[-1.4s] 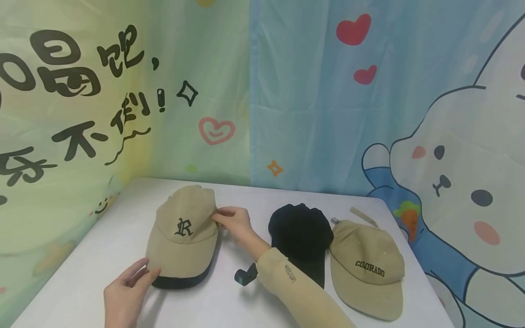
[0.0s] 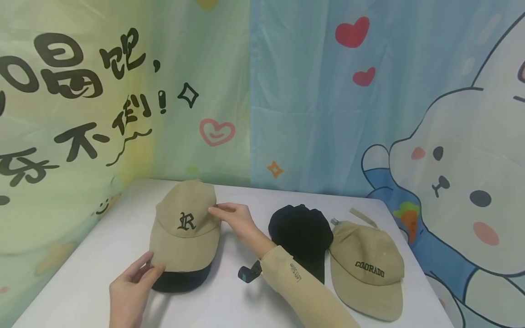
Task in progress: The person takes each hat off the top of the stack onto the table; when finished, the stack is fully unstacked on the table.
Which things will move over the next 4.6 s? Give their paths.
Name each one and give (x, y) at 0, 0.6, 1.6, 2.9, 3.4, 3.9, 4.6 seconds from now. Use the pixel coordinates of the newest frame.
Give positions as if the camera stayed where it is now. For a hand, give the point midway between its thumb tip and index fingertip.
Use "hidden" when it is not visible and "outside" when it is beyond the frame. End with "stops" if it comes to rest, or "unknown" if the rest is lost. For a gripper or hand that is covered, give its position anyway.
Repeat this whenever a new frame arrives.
beige cap with letter R: (186, 226) (184, 221) (205, 213) (240, 224) (238, 230) (237, 234) (240, 235)
left hand: (168, 253) (166, 250) (187, 240) (224, 249) (223, 255) stops
right hand: (221, 206) (221, 200) (239, 193) (272, 208) (270, 213) (266, 217) (268, 218)

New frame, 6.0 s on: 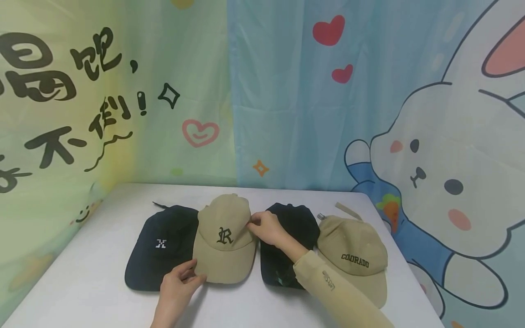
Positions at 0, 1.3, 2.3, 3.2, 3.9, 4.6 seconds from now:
left hand: (209, 265) (208, 267) (209, 267) (139, 261) (147, 279) (145, 277)
right hand: (254, 221) (253, 225) (253, 221) (204, 182) (195, 205) (204, 203)

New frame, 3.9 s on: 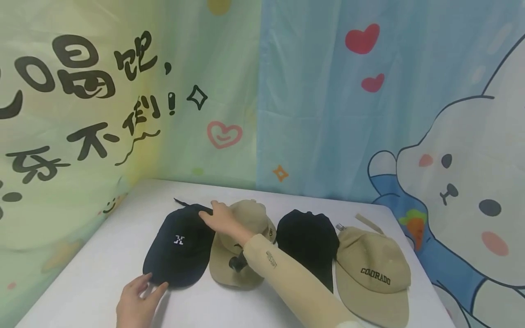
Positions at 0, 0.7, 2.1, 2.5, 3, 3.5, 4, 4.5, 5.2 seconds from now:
black cap with white X: (179, 245) (180, 245) (175, 243) (175, 234) (181, 227) (184, 228) (183, 230) (183, 233) (183, 235)
left hand: (167, 275) (166, 273) (159, 273) (160, 264) (167, 256) (169, 257) stops
right hand: (215, 205) (223, 204) (205, 203) (205, 195) (212, 191) (215, 193) (214, 195) (214, 198) (216, 200)

